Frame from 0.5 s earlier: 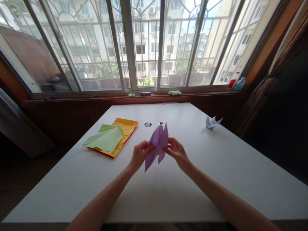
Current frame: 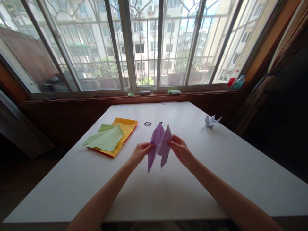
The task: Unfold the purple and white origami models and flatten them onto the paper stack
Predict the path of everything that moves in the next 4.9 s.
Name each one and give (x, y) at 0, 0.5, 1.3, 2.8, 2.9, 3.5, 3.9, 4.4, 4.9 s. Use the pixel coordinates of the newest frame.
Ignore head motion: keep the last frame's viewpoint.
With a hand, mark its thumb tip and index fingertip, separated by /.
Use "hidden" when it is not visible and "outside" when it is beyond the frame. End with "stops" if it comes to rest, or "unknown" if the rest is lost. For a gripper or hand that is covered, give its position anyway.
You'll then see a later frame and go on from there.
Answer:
left hand: (154, 145)/(155, 148) (153, 144)/(154, 145) (155, 146)/(154, 141) (157, 154)/(160, 155) (157, 151)/(160, 155) (159, 152)/(160, 147) (148, 139)/(157, 140) (149, 140)/(156, 142) (153, 146)/(151, 143)
right hand: (168, 142)/(168, 140) (170, 140)/(170, 138) (168, 143)/(168, 138) (168, 140)/(168, 139) (168, 140)/(168, 140) (170, 136)/(169, 139) (163, 149)/(162, 142) (164, 150)/(164, 147) (158, 156)/(161, 147)

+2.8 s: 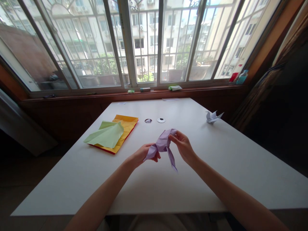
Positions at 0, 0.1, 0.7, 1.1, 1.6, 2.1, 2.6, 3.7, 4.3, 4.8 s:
purple origami paper: (162, 145) (162, 144) (166, 142) (157, 141) (158, 140) (159, 139) (164, 140) (161, 136) (148, 132) (156, 139)
left hand: (158, 150)/(161, 151) (158, 147)/(161, 151) (160, 148)/(161, 143) (149, 135)/(158, 136) (150, 136)/(157, 138) (154, 142)/(152, 139) (158, 145)/(153, 147) (154, 141)/(147, 128) (143, 140)/(146, 128) (150, 147)/(162, 137)
right hand: (169, 136)/(169, 135) (170, 135)/(169, 135) (172, 132)/(170, 135) (164, 144)/(163, 138) (165, 146)/(165, 143) (160, 152)/(162, 143) (173, 141)/(170, 142) (167, 141)/(166, 140) (176, 137)/(172, 132) (163, 148)/(161, 143)

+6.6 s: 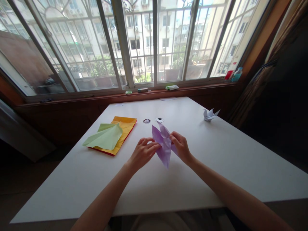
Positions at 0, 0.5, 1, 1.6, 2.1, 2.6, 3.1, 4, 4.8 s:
purple origami paper: (163, 143) (163, 142) (159, 135) (152, 140) (154, 143) (158, 136) (158, 138) (156, 140) (157, 140)
left hand: (157, 149)/(161, 146) (158, 151)/(158, 152) (154, 143)/(152, 142) (141, 131)/(145, 130) (145, 133)/(149, 135) (159, 148)/(157, 140) (155, 146)/(156, 141) (149, 140)/(150, 138) (151, 138)/(150, 136)
right hand: (170, 136)/(173, 142) (170, 135)/(174, 142) (184, 126)/(180, 129) (166, 138)/(165, 127) (163, 141)/(163, 137) (164, 144)/(166, 140) (163, 145)/(164, 141) (163, 141)/(165, 140) (164, 140)/(162, 137)

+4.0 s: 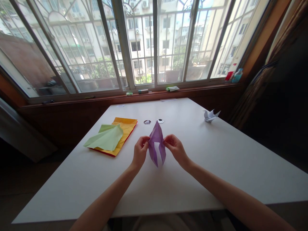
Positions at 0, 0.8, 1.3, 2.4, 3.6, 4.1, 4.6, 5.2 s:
purple origami paper: (157, 141) (157, 141) (159, 137) (150, 143) (160, 144) (159, 152) (158, 150) (156, 146)
left hand: (149, 141)/(151, 140) (151, 140)/(151, 137) (151, 142)/(149, 141) (140, 137)/(137, 138) (151, 144)/(151, 145) (151, 143)/(153, 138) (147, 141)/(147, 142) (143, 139)/(143, 140)
right hand: (163, 142)/(165, 141) (164, 141)/(162, 138) (163, 149)/(160, 150) (158, 154)/(158, 140) (175, 132)/(173, 137) (169, 140)/(166, 140) (165, 141)/(169, 128) (164, 141)/(165, 137)

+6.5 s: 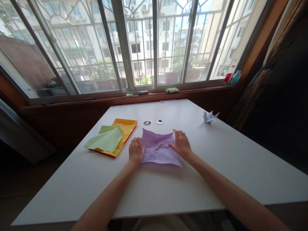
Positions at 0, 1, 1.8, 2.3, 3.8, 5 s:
left hand: (142, 147)/(143, 142) (161, 153)/(158, 143) (153, 142)/(150, 141) (155, 143)/(151, 136) (148, 143)/(145, 136) (162, 164)/(157, 150)
right hand: (171, 143)/(172, 131) (160, 143)/(156, 143) (160, 141)/(161, 139) (157, 143)/(155, 137) (162, 139)/(165, 131) (174, 158)/(174, 146)

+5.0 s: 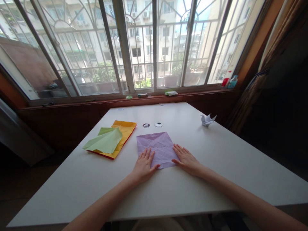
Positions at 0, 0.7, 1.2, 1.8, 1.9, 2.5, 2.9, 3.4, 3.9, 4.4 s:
purple origami paper: (157, 150) (161, 132) (157, 154) (157, 154) (157, 154) (157, 155) (156, 154) (152, 155) (152, 156) (150, 158)
left hand: (159, 165)/(155, 152) (144, 140)/(148, 142) (134, 146)/(131, 136) (158, 149)/(159, 143) (156, 147)/(158, 142) (151, 149)/(149, 142) (144, 146)/(142, 140) (151, 152)/(149, 144) (138, 155)/(135, 147) (149, 152)/(149, 144)
right hand: (171, 160)/(171, 148) (194, 141)/(188, 141) (185, 145)/(183, 141) (156, 143)/(153, 138) (157, 144)/(153, 138) (159, 151)/(162, 141) (163, 150)/(167, 141) (151, 148)/(147, 145) (158, 147)/(158, 139) (147, 150)/(145, 144)

